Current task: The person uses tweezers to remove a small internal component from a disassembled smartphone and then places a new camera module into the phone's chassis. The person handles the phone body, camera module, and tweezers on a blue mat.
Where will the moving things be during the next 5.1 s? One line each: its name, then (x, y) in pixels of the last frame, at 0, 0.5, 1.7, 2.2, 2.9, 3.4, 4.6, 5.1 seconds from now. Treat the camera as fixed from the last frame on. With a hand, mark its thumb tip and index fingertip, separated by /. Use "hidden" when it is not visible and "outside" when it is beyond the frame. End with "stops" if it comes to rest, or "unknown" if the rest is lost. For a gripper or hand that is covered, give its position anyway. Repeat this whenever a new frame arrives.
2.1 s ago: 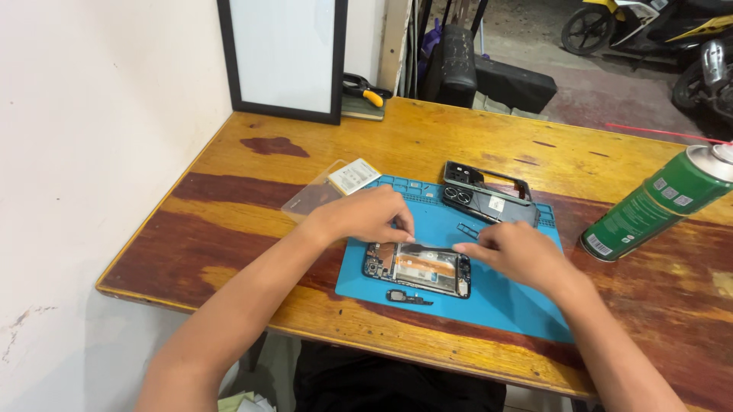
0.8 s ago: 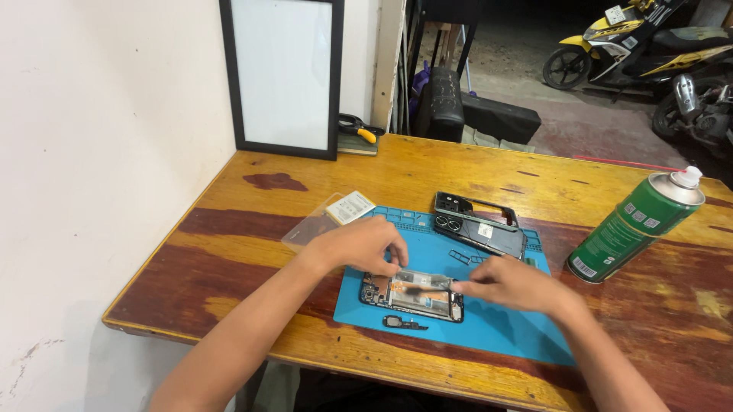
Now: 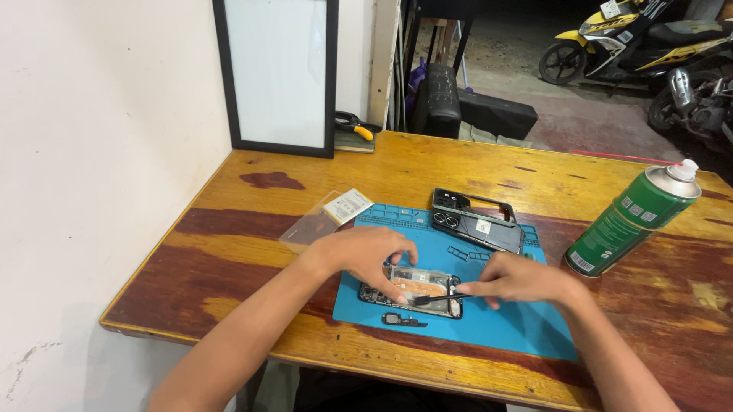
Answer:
black cleaning brush: (451, 296) (445, 297) (433, 277) (453, 302) (447, 301) (461, 280) (436, 277) (432, 277)
left hand: (398, 307)/(406, 264) (404, 289)/(407, 265) (407, 268)/(404, 265) (408, 268)/(404, 265) (409, 270)/(404, 266) (408, 270)/(402, 266) (409, 261)/(400, 265) (414, 258)/(403, 261)
right hand: (462, 293)/(501, 308) (457, 293)/(494, 307) (441, 279)/(477, 287) (460, 296)/(498, 308) (460, 297)/(494, 307) (473, 278)/(507, 286) (445, 279)/(481, 288) (443, 277)/(478, 282)

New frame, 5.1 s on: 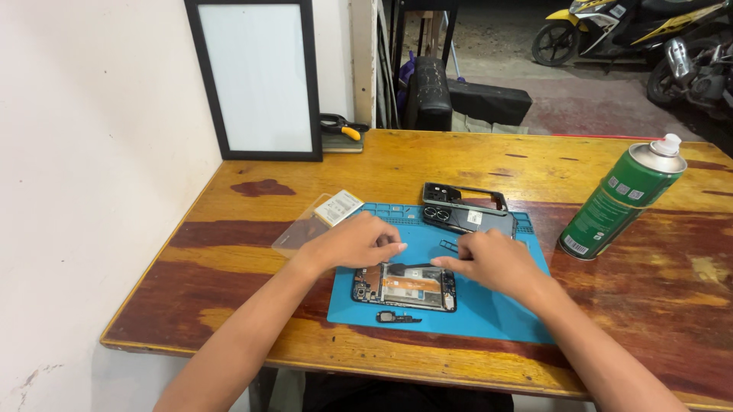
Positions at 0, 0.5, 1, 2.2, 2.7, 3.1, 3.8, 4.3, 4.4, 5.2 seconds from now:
black cleaning brush: (425, 265) (436, 265) (443, 268) (420, 287) (423, 285) (449, 235) (439, 242) stops
small black loudspeaker module: (396, 317) (396, 317) (396, 317) (396, 317) (396, 317) (396, 317) (385, 320) (442, 244) (454, 248) (437, 254)
left hand: (404, 248)/(394, 252) (394, 273)/(392, 260) (395, 281)/(392, 260) (396, 278)/(392, 260) (396, 277)/(393, 261) (401, 268)/(397, 263) (402, 265)/(394, 260) (407, 266)/(405, 256) (415, 269)/(414, 254) (430, 280)/(420, 265)
right hand: (435, 264)/(472, 266) (451, 266)/(486, 272) (457, 266)/(495, 272) (433, 283)/(469, 295) (435, 280)/(474, 284) (464, 234)/(481, 240) (390, 342)/(386, 323) (439, 253)/(428, 233) (451, 238)/(443, 229) (452, 245)/(457, 246)

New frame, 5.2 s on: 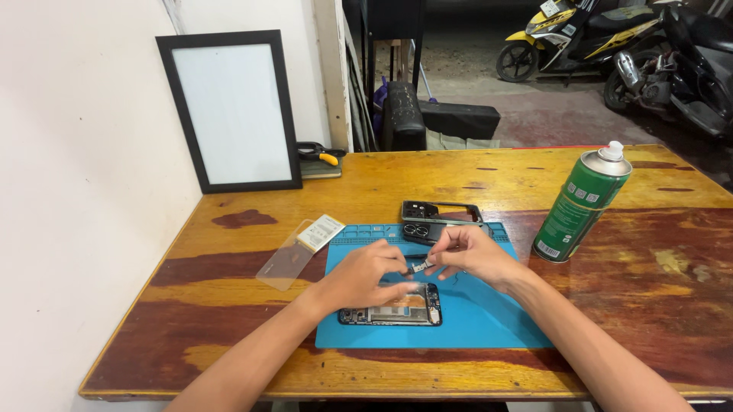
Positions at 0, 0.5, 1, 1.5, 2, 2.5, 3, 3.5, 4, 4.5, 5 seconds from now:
small black loudspeaker module: (420, 267) (425, 279) (440, 280) (430, 297) stops
left hand: (413, 292)/(404, 278) (409, 269)/(403, 265) (408, 329)/(414, 290) (407, 326)/(414, 289) (407, 328)/(413, 292) (406, 328)/(413, 295) (407, 328)/(416, 290) (410, 336)/(431, 303) (411, 334)/(427, 306) stops
right hand: (433, 257)/(438, 257) (438, 289)/(409, 258) (437, 259)/(438, 269) (433, 283)/(432, 283) (432, 300)/(425, 280) (435, 303)/(425, 277) (431, 300)/(421, 280) (433, 302)/(424, 280) (434, 304)/(420, 284) (437, 278)/(424, 275) (438, 284)/(421, 283)

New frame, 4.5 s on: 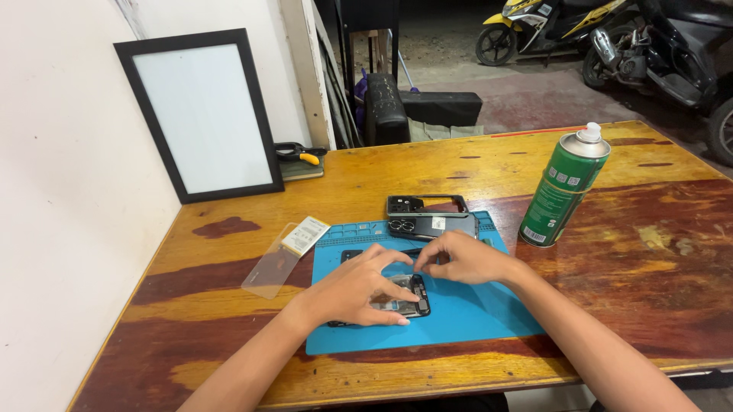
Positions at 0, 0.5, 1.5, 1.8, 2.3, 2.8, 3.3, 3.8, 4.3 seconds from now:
left hand: (400, 330)/(415, 304) (401, 328)/(415, 303) (412, 326)/(421, 307) (413, 325)/(420, 308) (401, 325)/(408, 277) (363, 270)/(360, 239) (365, 272)/(364, 258) (355, 265)/(350, 248) (359, 257)/(359, 250)
right hand: (425, 273)/(412, 271) (425, 279)/(409, 279) (430, 279)/(411, 280) (432, 280)/(415, 283) (430, 251)/(414, 246) (428, 259)/(413, 255) (424, 265)/(408, 263) (430, 259)/(415, 254) (452, 218)/(449, 206)

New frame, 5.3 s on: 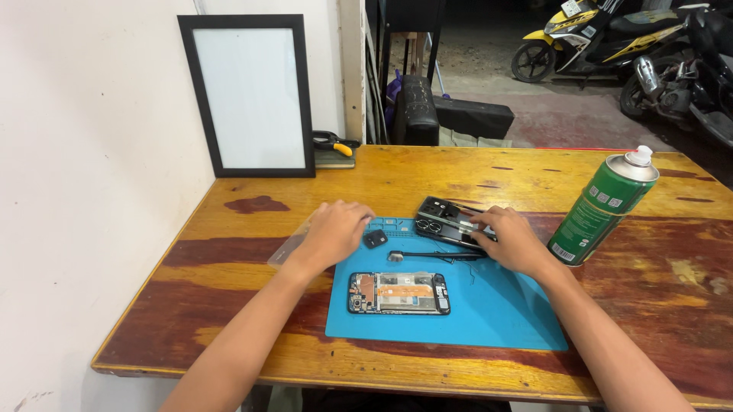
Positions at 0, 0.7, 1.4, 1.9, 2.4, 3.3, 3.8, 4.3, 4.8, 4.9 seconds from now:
phone midframe housing: (456, 217) (436, 206) (418, 228) (417, 233) (419, 236) (415, 250) (413, 268) (400, 267) (389, 270) (389, 273)
left hand: (367, 220)/(371, 217) (390, 216)/(382, 200) (403, 257)/(385, 203) (397, 238)/(385, 218) (402, 265)/(397, 208) (396, 278)/(393, 223) (389, 292)/(390, 236) (379, 287)/(371, 241) (367, 297)/(367, 246) (365, 300)/(366, 242)
right hand: (474, 236)/(471, 221) (456, 236)/(457, 229) (436, 256)/(441, 239) (437, 251)/(441, 218) (434, 269)/(445, 209) (425, 289)/(420, 235) (419, 302)/(413, 237) (405, 307)/(392, 274) (399, 309)/(390, 277) (397, 314)/(385, 281)

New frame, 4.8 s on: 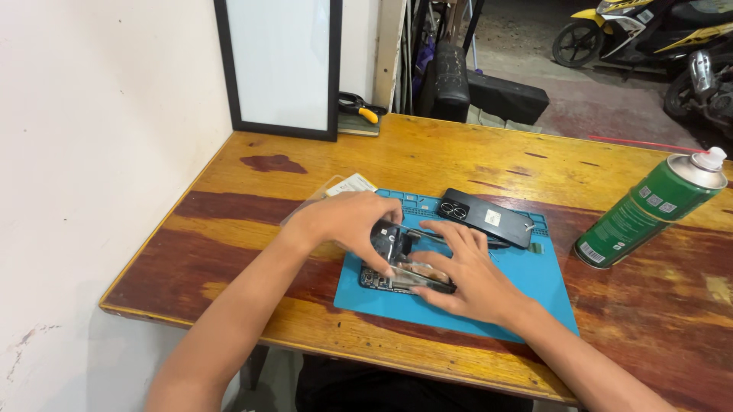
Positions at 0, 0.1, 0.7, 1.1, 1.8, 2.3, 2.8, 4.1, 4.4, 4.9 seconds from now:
phone midframe housing: (412, 254) (411, 257) (412, 256) (411, 256) (412, 260) (408, 262) (411, 259) (424, 229) (430, 219) (415, 248)
left hand: (386, 279)/(391, 226) (383, 281)/(390, 222) (393, 278)/(390, 224) (395, 268)/(385, 233) (378, 287)/(398, 229) (375, 288)/(397, 229) (382, 282)/(403, 226) (405, 249)/(414, 185) (413, 243)/(425, 194) (400, 225)/(396, 215)
right hand: (417, 294)/(412, 261) (415, 300)/(406, 265) (415, 293)/(411, 261) (417, 284)/(414, 249) (416, 302)/(396, 273) (423, 300)/(393, 274) (427, 297)/(407, 273) (436, 257)/(421, 242) (445, 245)/(427, 224) (428, 274)/(416, 249)

